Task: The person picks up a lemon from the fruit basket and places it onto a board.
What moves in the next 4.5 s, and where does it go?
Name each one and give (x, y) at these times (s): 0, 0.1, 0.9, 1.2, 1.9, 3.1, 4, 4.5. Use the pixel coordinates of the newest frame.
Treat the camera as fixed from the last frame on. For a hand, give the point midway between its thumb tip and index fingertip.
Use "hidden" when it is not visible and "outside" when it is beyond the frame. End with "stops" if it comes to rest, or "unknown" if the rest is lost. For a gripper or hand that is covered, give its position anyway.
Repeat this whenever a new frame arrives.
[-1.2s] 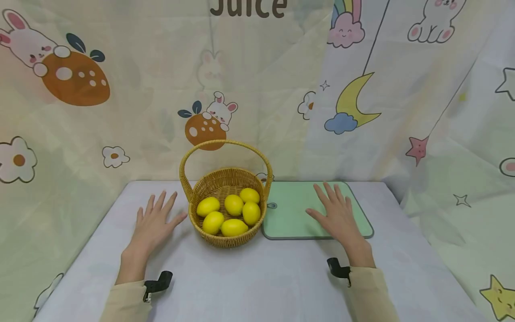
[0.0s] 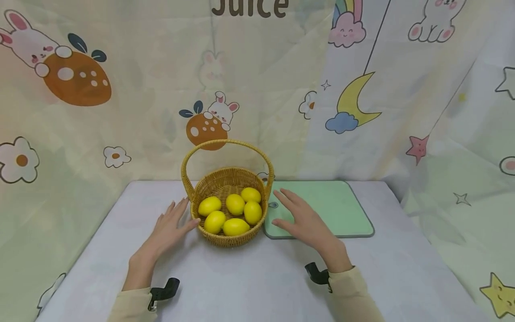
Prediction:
yellow lemon: (253, 212) (253, 212) (253, 212) (250, 212) (247, 212) (243, 212) (255, 200) (281, 191)
right hand: (275, 208) (271, 209) (249, 210) (247, 210) (248, 212) (245, 214) (251, 201) (278, 192)

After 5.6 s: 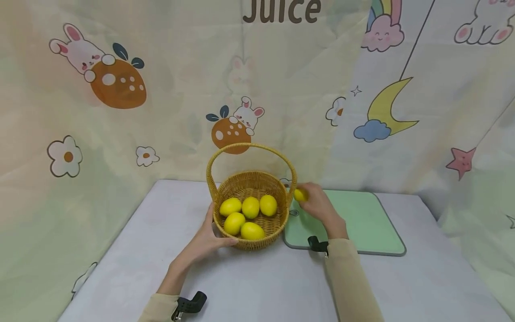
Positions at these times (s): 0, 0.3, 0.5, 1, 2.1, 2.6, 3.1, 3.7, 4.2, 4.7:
yellow lemon: (300, 195) (297, 198) (297, 198) (298, 202) (292, 226) stops
yellow lemon: (252, 232) (252, 232) (252, 232) (252, 232) (252, 232) (252, 232) (252, 232) (250, 229) (252, 225) (272, 206)
right hand: (299, 195) (297, 197) (297, 197) (299, 195) (305, 189) (284, 201) (254, 222) (248, 230) (251, 226) (271, 208)

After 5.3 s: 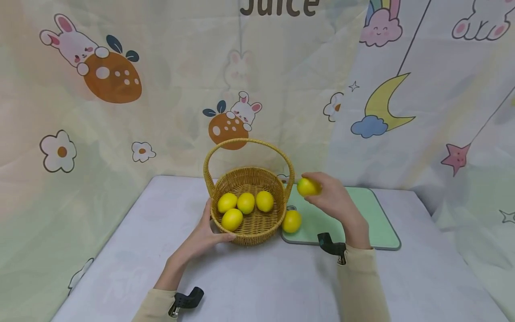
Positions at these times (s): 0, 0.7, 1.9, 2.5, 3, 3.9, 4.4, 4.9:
right hand: (306, 187) (308, 192) (309, 184) (302, 182) (274, 195) (260, 199) (259, 204) (260, 205)

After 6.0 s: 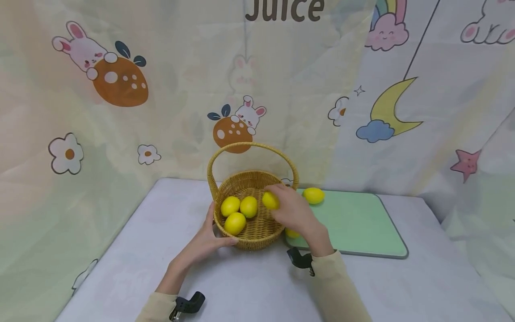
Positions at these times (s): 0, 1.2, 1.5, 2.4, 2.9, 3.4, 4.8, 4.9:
yellow lemon: (271, 200) (307, 186) (301, 194) (297, 203) stops
right hand: (272, 200) (307, 187) (300, 194) (299, 201) (304, 194) (304, 192) (237, 227) (237, 227)

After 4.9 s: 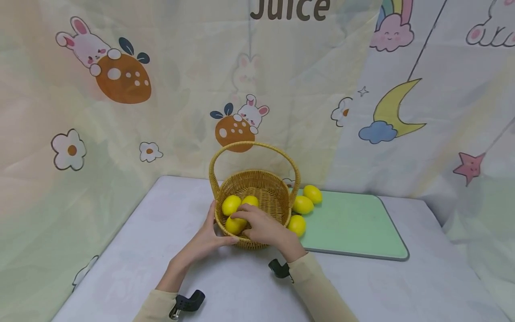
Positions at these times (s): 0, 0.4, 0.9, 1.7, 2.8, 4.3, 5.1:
yellow lemon: (236, 224) (240, 229) (244, 227) (283, 204) (325, 203) stops
right hand: (238, 226) (240, 230) (245, 229) (285, 205) (330, 203) (321, 196) (280, 205)

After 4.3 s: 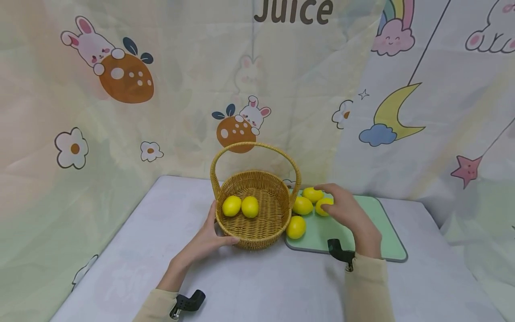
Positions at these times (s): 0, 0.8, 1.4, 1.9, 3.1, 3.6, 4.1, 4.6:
yellow lemon: (250, 207) (250, 207) (250, 207) (249, 209) (246, 221) (250, 225) (268, 215) (295, 209)
right hand: (322, 197) (281, 206) (255, 208) (246, 214) (246, 221) (251, 224) (270, 219) (296, 213)

